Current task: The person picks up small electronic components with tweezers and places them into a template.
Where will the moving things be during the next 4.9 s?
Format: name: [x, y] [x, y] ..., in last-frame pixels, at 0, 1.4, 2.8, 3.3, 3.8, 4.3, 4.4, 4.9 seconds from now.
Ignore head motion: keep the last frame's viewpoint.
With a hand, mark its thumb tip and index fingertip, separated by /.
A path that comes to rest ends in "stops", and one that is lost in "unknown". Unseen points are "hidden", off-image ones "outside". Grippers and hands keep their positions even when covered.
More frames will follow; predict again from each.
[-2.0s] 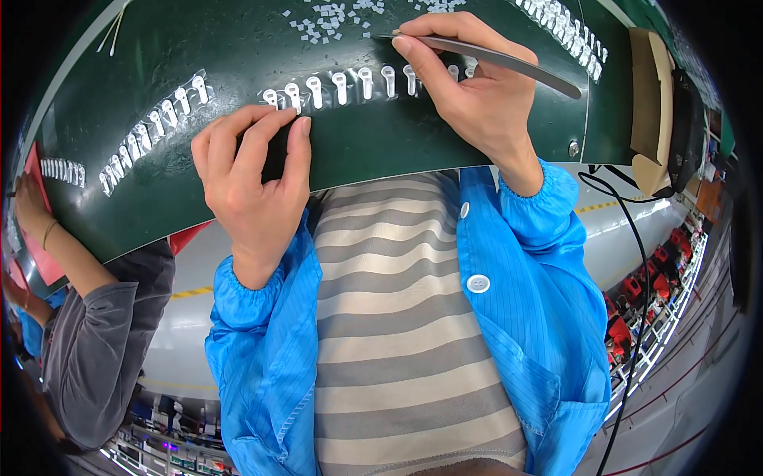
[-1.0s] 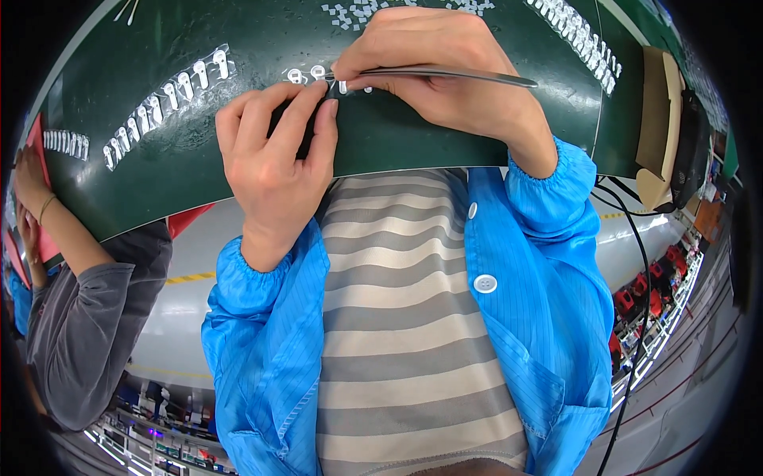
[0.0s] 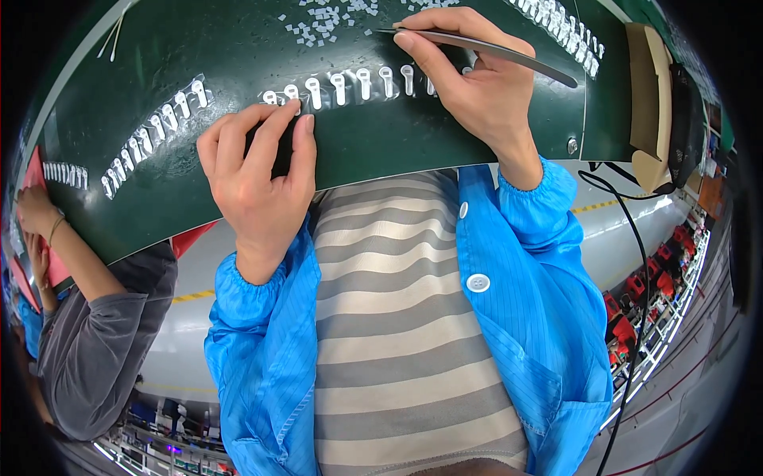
metal tweezers: [483, 48] [377, 79] [520, 90] [536, 99] [550, 108] [562, 117] [572, 118] [556, 98]
clear strip of white plastic parts: [364, 84] [364, 84] [462, 43] [544, 23] stops
clear strip of white plastic parts: [151, 134] [151, 134] [151, 134] [151, 134] [151, 134] [151, 134] [151, 134] [209, 137]
left hand: [304, 123]/[297, 107] [288, 130]/[283, 114] [388, 37]/[380, 15] [571, 415]/[607, 386] outside/[618, 424] outside [559, 418]/[587, 391] [285, 146]/[260, 120]
right hand: [411, 37]/[417, 26] [306, 97]/[290, 88] [539, 77]/[544, 60] [622, 96]/[618, 80] [576, 68]/[559, 57] [563, 65]/[546, 53] [578, 68]/[566, 49] [530, 59]/[506, 37]

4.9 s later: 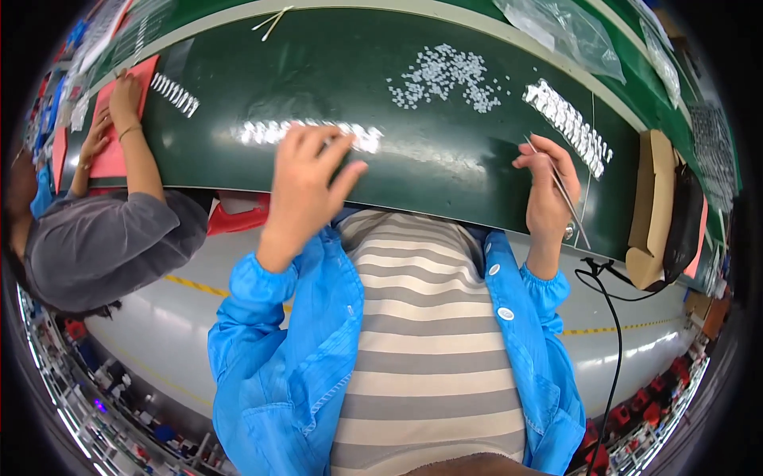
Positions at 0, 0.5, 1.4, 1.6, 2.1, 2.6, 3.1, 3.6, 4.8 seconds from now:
metal tweezers: [559, 188] [563, 167] [566, 149] [568, 149] [597, 164] [587, 164] [577, 154] [569, 158] [514, 226]
clear strip of white plastic parts: [308, 136] [414, 151] [425, 153] stops
pile of tiny gray square components: [446, 77] [446, 77] [446, 77] [457, 77] [449, 94] [467, 86] [464, 85] [454, 91] [454, 91]
left hand: [357, 167]/[350, 140] [455, 200]/[464, 174] [472, 169]/[479, 103] [462, 108]/[459, 45] [536, 105]/[548, 64] [458, 131]/[476, 94] [468, 131]/[489, 104] [453, 159]/[467, 140] [448, 196]/[467, 183]
right hand: [543, 155]/[532, 138] [528, 148]/[526, 133] [531, 127]/[534, 117] [531, 129]/[534, 118] [569, 126]/[572, 120] [563, 128]/[566, 123] [549, 130]/[551, 118] [533, 136]/[535, 131] [484, 190]/[496, 185]

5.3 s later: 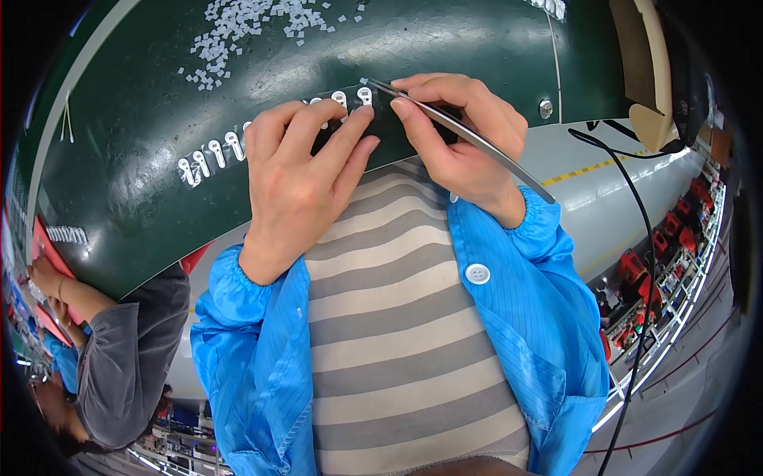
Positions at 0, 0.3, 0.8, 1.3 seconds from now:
metal tweezers: [465, 133] [464, 136] [489, 86] [483, 74]
tiny gray square component: [364, 81] [364, 81] [366, 81] [364, 104]
right hand: [399, 102]/[409, 89] [395, 102]/[408, 90] [424, 81]/[428, 63] [422, 111]/[416, 96]

